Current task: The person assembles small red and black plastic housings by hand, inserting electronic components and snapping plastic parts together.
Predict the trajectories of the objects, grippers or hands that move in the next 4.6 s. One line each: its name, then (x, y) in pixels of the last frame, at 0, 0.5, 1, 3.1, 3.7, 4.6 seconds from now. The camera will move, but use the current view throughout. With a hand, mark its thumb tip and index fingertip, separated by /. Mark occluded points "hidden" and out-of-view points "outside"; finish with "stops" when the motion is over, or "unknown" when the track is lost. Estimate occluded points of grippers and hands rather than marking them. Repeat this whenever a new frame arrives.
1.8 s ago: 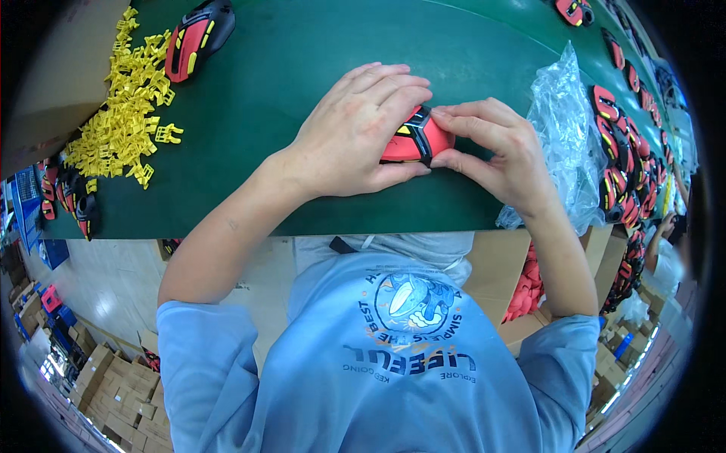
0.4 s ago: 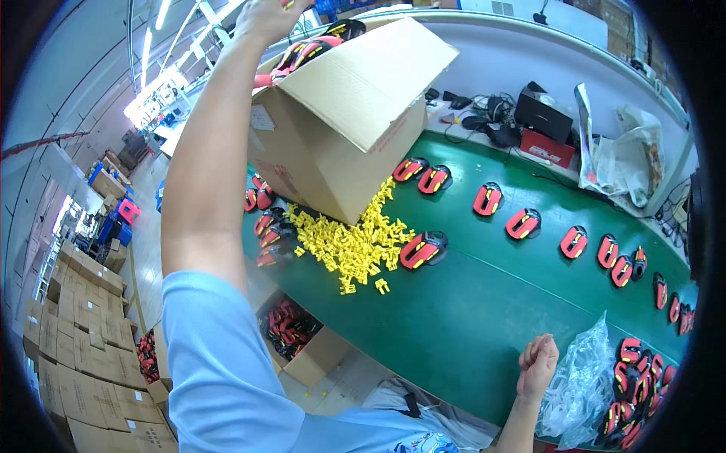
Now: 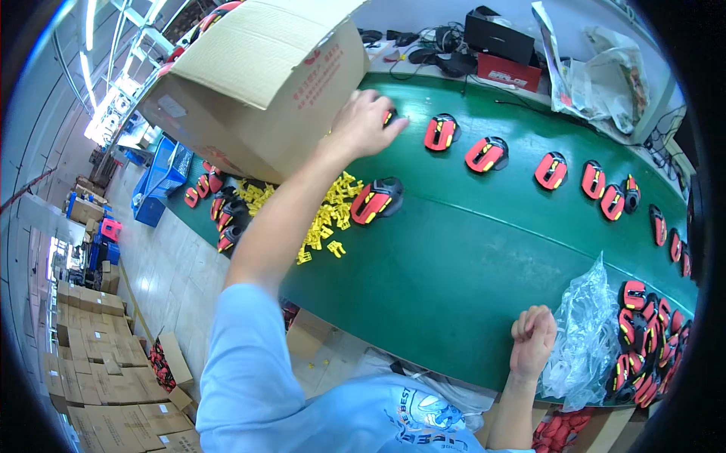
red and black mouse housing: (349, 116) (354, 109) (490, 234) (570, 260) stops
red and black mouse housing: (388, 117) (374, 119) (475, 284) (544, 295) stops
red and black mouse housing: (441, 133) (441, 133) (441, 133) (627, 291) (609, 304) (609, 304)
red and black mouse housing: (487, 155) (487, 155) (487, 155) (610, 327) (597, 336) (597, 336)
red and black mouse housing: (551, 171) (551, 171) (551, 171) (551, 171) (551, 171) (460, 309)
left hand: (403, 120)/(383, 104) (387, 133)/(364, 114) (458, 294)/(486, 255) (592, 324)/(605, 284) (589, 247)/(607, 214) (442, 312)/(474, 284)
right hand: (547, 311)/(530, 331) (545, 383)/(526, 388) (503, 393)/(499, 397) (542, 450)/(529, 450) (533, 422)/(541, 417) (547, 421)/(584, 399)

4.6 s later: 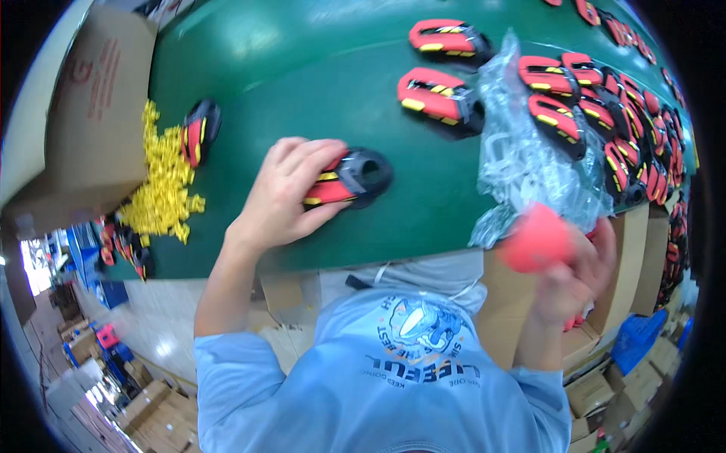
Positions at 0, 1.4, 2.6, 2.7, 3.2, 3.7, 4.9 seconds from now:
red and black mouse housing: (344, 179) (359, 184) hidden hidden hidden hidden hidden
red and black mouse housing: outside outside outside outside outside outside (349, 167)
red plastic cover: (537, 240) (389, 177) hidden hidden hidden hidden hidden
left hand: (332, 194)/(339, 141) (365, 205)/(364, 150) unknown
right hand: (553, 268)/(590, 221) (403, 200)/(385, 160) (442, 147)/(437, 187) (427, 145)/(428, 182) (436, 249)/(441, 260) (544, 268)/(548, 268) (556, 266)/(572, 256)

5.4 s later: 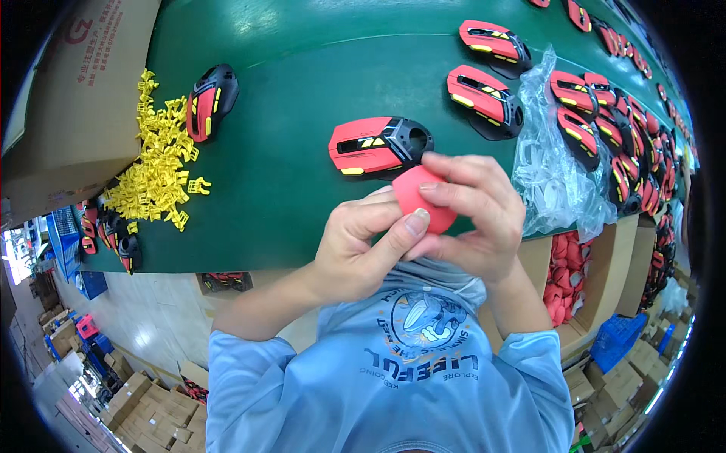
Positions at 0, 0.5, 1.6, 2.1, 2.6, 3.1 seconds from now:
red plastic cover: (424, 199) (412, 145) (410, 140) (413, 143) (418, 149) hidden
left hand: (420, 221)/(432, 220) (388, 176)/(377, 114) (406, 168)/(395, 116) (405, 177)/(403, 117) (412, 176)/(401, 126) unknown
right hand: (408, 239)/(423, 188) (418, 171)/(407, 125) (520, 63)/(484, 96) (426, 171)/(410, 130) (497, 72)/(467, 115) (491, 123)/(483, 153)

